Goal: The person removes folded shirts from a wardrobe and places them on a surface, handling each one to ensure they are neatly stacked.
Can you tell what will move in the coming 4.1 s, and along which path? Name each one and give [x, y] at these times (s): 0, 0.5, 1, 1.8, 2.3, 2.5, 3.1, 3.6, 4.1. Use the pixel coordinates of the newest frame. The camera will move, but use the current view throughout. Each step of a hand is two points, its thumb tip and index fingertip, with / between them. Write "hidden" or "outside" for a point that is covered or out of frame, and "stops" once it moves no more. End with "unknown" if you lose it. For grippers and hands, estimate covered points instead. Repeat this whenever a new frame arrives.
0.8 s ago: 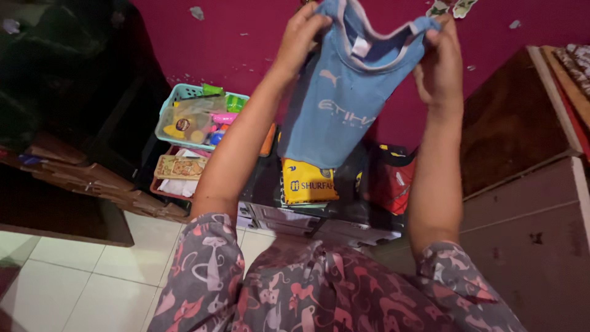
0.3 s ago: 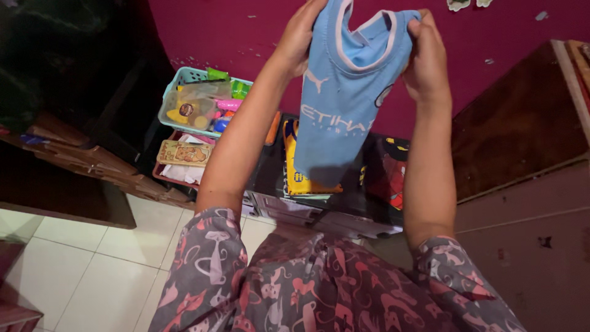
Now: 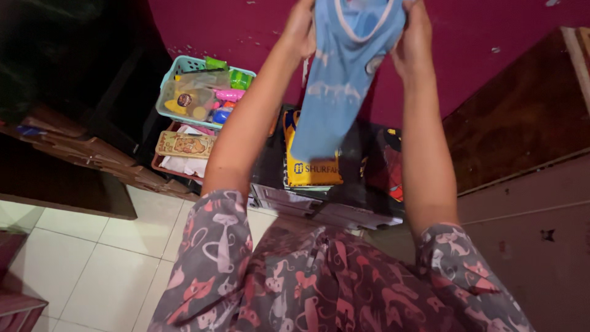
light blue football jersey: [339, 76] [330, 116] [317, 147] [316, 154] [319, 149] [319, 148] [320, 141] [321, 144] [323, 149]
left hand: outside/[346, 0] [328, 94]/[337, 103] [319, 158]/[326, 162] [297, 132]/[300, 135] [303, 134]/[297, 135] [304, 133]/[296, 134] [303, 130]/[299, 125] [303, 161]/[300, 168] [308, 175]/[306, 179]
right hand: [413, 3]/outside [356, 108]/[354, 106] [348, 172]/[336, 163] [337, 141]/[334, 139] [342, 137]/[345, 133] [341, 138]/[341, 141] [339, 132]/[340, 128] [344, 161]/[342, 163] [353, 174]/[353, 175]

